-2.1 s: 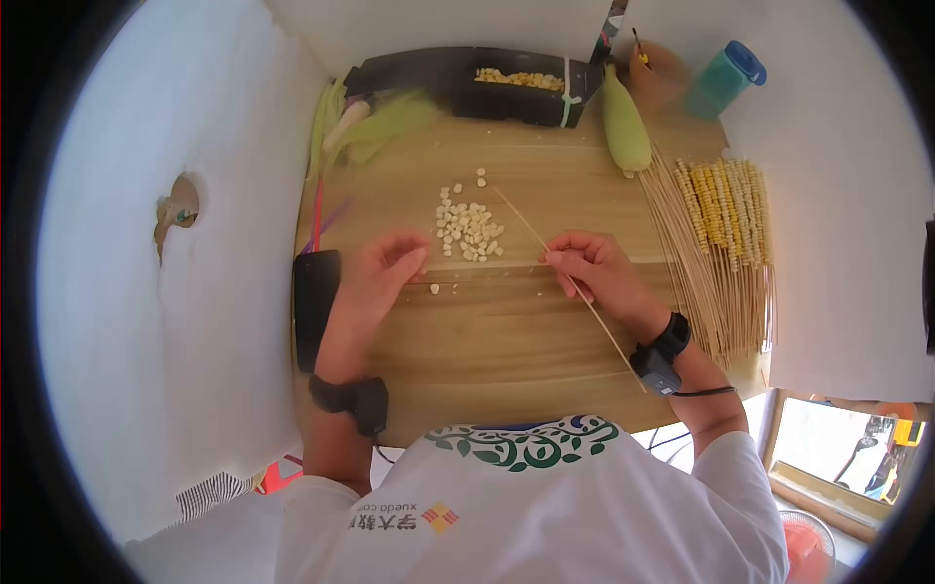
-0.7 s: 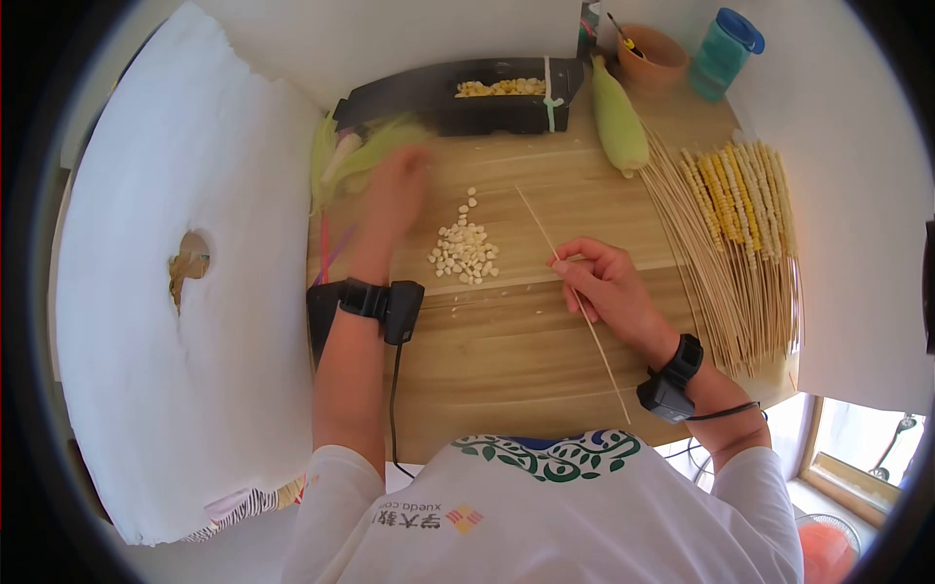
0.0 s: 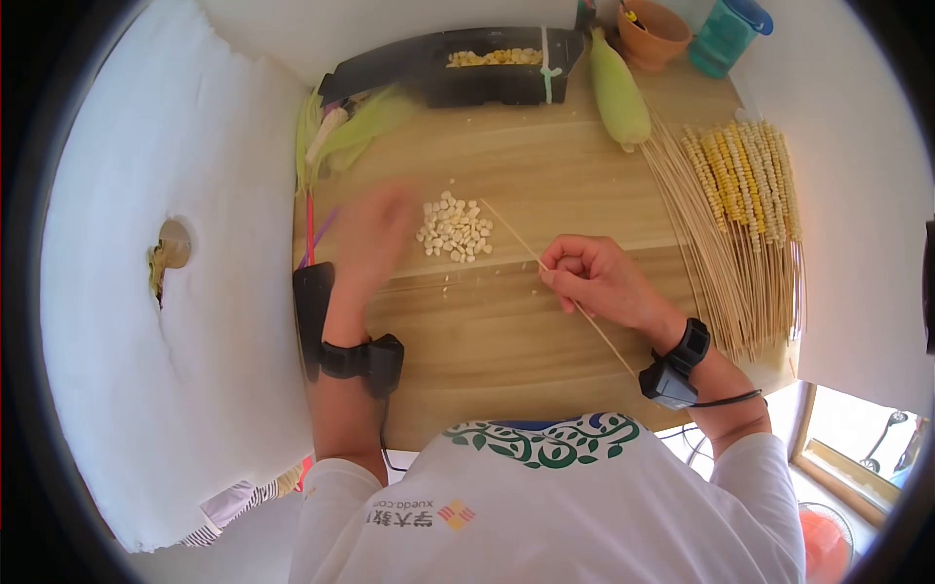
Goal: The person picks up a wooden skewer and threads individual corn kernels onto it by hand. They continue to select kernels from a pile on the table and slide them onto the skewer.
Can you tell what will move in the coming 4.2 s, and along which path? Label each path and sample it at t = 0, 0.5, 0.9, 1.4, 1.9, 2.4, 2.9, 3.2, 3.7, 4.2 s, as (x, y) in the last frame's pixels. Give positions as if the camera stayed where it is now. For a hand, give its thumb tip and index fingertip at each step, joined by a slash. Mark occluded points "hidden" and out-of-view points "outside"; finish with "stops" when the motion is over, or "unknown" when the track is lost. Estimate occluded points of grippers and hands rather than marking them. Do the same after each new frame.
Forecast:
wooden skewer: (562, 286) (556, 296) (553, 298) (556, 298) (553, 302) (547, 295) (535, 316) (537, 307) stops
pale corn kernel: hidden hidden hidden hidden hidden hidden (435, 222) (442, 226) (456, 232) (453, 232)
left hand: (403, 206)/(410, 195) (409, 201)/(414, 190) (429, 218)/(427, 208) (449, 234)/(448, 226) (464, 248)/(459, 239) (466, 250)/(461, 245) (427, 231)/(424, 219) (439, 235)/(437, 218) (452, 244)/(451, 227) (452, 243)/(451, 224)
right hand: (545, 275)/(550, 280) (537, 280)/(549, 292) (540, 293)/(549, 300) (540, 287)/(549, 296) (538, 290)/(551, 297) (535, 286)/(537, 287) (522, 307)/(524, 305) (525, 302)/(527, 302) stops

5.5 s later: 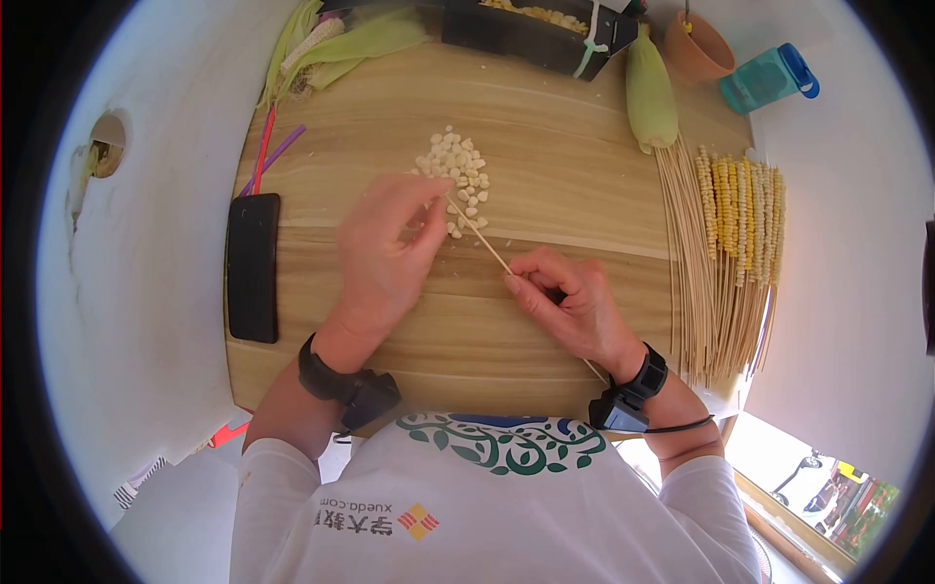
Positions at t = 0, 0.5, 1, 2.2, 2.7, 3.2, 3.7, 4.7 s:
wooden skewer: (524, 288) (525, 288) (522, 282) (512, 271) (513, 268) (516, 265) (515, 261) (505, 236)
pale corn kernel: (447, 196) (451, 200) (450, 188) (447, 187) (473, 212) (502, 239) (516, 260) (518, 257)
left hand: (436, 206)/(445, 182) (439, 208)/(450, 184) (437, 205)/(436, 186) (430, 205)/(432, 185) (456, 224)/(462, 204) (484, 251)/(494, 234) (502, 264)/(511, 251) (500, 264)/(509, 250)

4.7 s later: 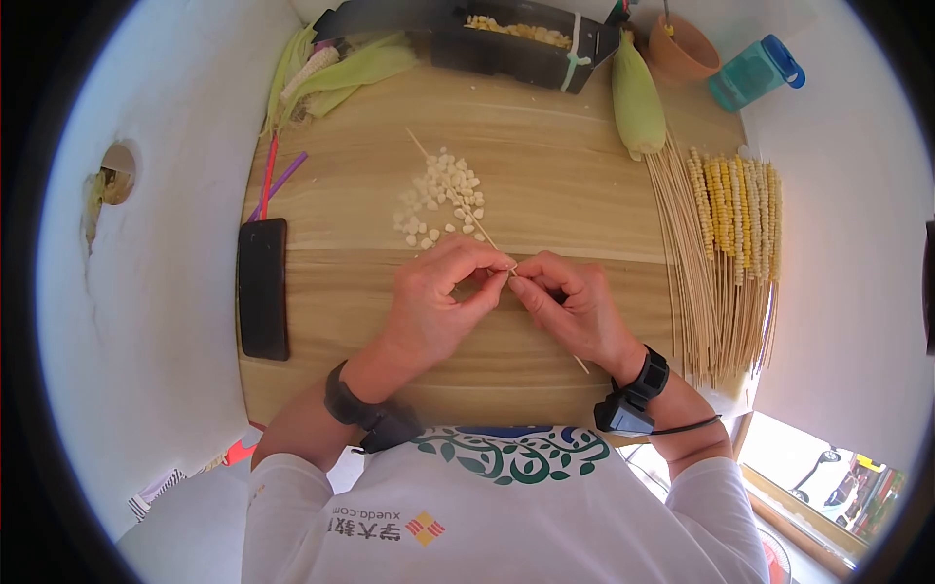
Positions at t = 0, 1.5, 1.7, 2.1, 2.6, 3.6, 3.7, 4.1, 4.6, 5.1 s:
wooden skewer: (500, 251) (486, 265) (483, 267) (481, 268) (481, 267) (482, 266) (483, 265) (484, 263) (491, 256) (495, 247)
pale corn kernel: hidden (367, 167) (364, 167) (363, 166) (365, 163) (360, 161) (363, 160) (381, 168) (433, 197) (499, 249)
left hand: (496, 277)/(503, 264) (350, 175)/(359, 162) (342, 173)/(349, 162) (343, 173)/(346, 164) (344, 174)/(344, 166) (343, 175)/(342, 165) (348, 174)/(344, 166) (367, 180)/(364, 171) (417, 207)/(412, 197) (485, 262)/(483, 250)
right hand: (518, 284)/(520, 287) (518, 300)/(524, 306) stops

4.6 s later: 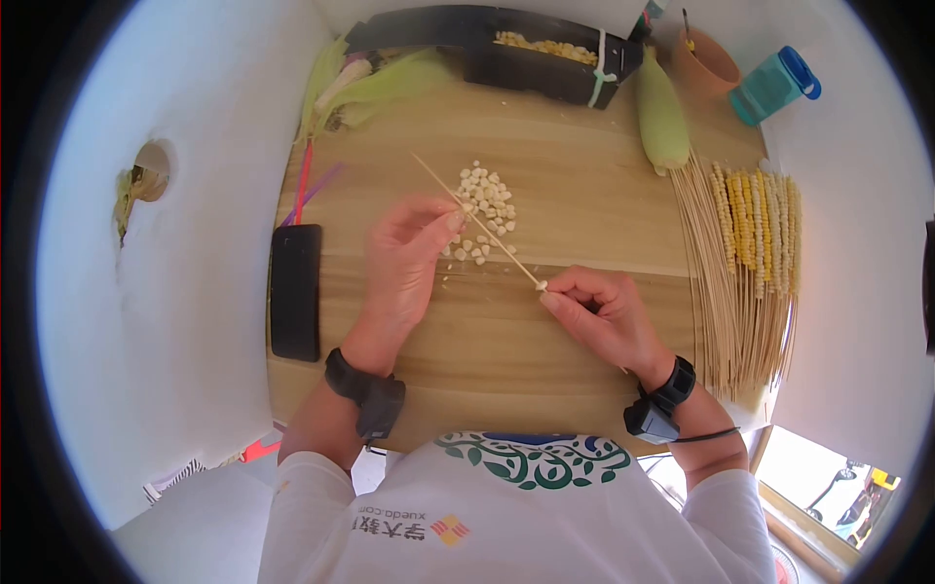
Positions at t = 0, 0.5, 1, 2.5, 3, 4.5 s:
wooden skewer: (522, 267) (526, 258) (527, 256) (577, 227) (570, 237) (512, 273)
pale corn kernel: (542, 286) (546, 279) (548, 277) (586, 243) (577, 249) (540, 295)
pale corn kernel: (467, 209) (530, 260) (532, 259) (582, 238) (573, 244) (535, 292)
left hand: (452, 218)/(447, 208) (516, 272)/(515, 261) (515, 272)/(517, 258) (502, 255)/(508, 241) (509, 263)/(519, 246) (373, 184)/(382, 177)
right hand: (551, 298)/(554, 309) (556, 294)/(554, 302) (563, 289)/(553, 301) (589, 256)/(580, 265) (580, 264)/(574, 274) (551, 308)/(552, 311)

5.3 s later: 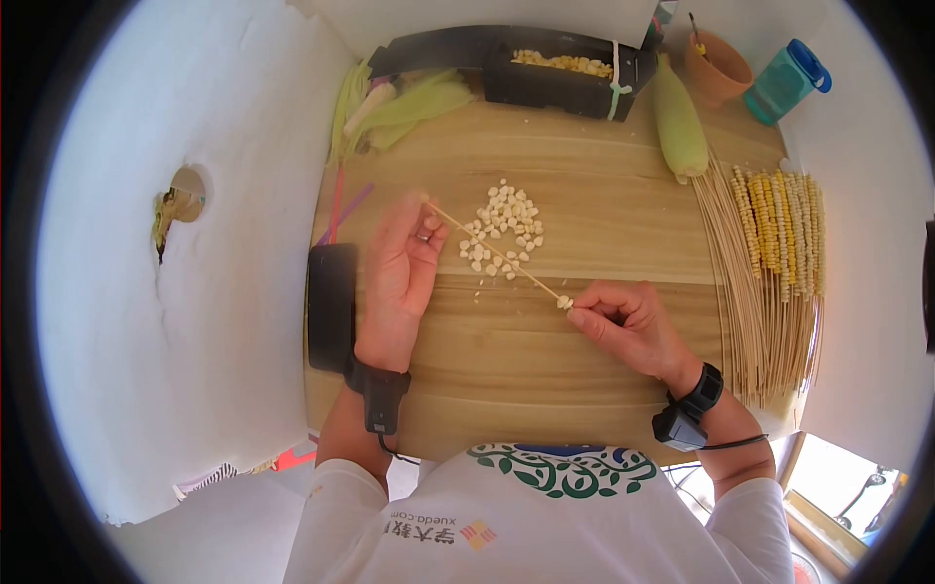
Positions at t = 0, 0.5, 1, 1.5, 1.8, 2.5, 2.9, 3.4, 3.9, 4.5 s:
wooden skewer: (538, 283) (537, 283) (539, 284) (537, 284) (538, 283) (542, 279) (550, 270) (552, 271) (552, 270) (562, 254)
pale corn kernel: (568, 304) (568, 304) (568, 303) (568, 306) (570, 305) (571, 303) (578, 295) (578, 295) (578, 294) (585, 279)
pale corn kernel: (562, 302) (562, 301) (562, 302) (562, 303) (564, 302) (566, 300) (572, 291) (573, 291) (573, 291) (580, 275)
pale corn kernel: (424, 199) (426, 199) (434, 201) (428, 198) (428, 197) (458, 207) (533, 252) (565, 284) (570, 278) (575, 270)
left hand: (407, 199)/(420, 198) (411, 201)/(420, 197) (419, 204)/(423, 198) (407, 200)/(421, 197) (413, 200)/(426, 199) (443, 211)/(457, 208) (515, 249)/(521, 247) (556, 286)/(558, 283) unknown
right hand: (576, 315)/(580, 323) (576, 318)/(579, 323) (576, 318)/(581, 324) (576, 319)/(580, 325) (578, 318)/(581, 324) (580, 314)/(583, 322) (587, 308)/(589, 317) (587, 310)/(592, 318) (585, 309)/(590, 318) (590, 295)/(592, 305)

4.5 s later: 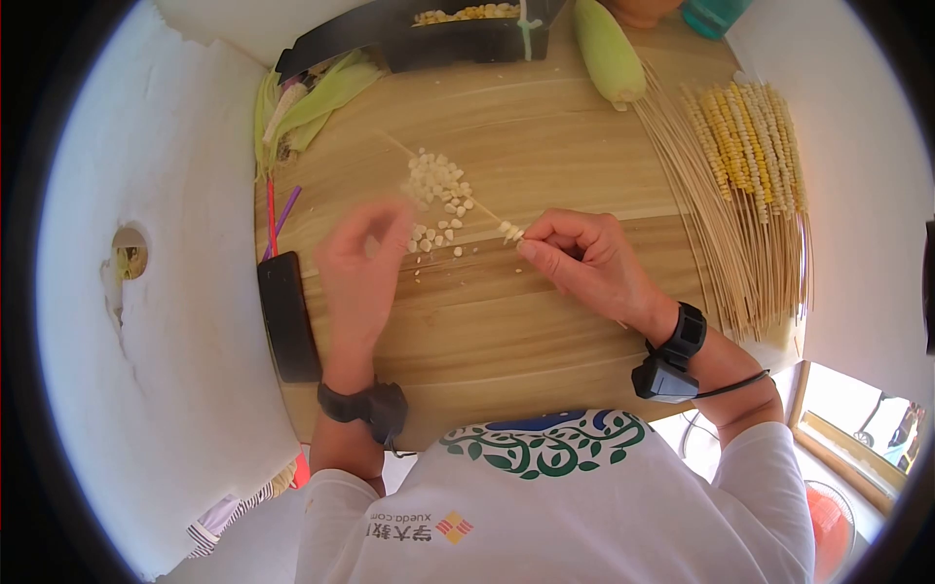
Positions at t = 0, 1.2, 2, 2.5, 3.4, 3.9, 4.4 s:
wooden skewer: (488, 213) (476, 232) (465, 248) stops
pale corn kernel: (519, 235) (511, 253) (507, 267) stops
pale corn kernel: (513, 232) (504, 249) (500, 265) stops
pale corn kernel: (505, 228) (497, 246) (491, 262) stops
pale corn kernel: hidden (366, 193) (346, 189) stops
left hand: (403, 214)/(402, 203) (358, 199)/(353, 184) (342, 201)/(336, 185) stops
right hand: (527, 251)/(533, 262) (522, 266)/(529, 272) (515, 280)/(527, 285) stops

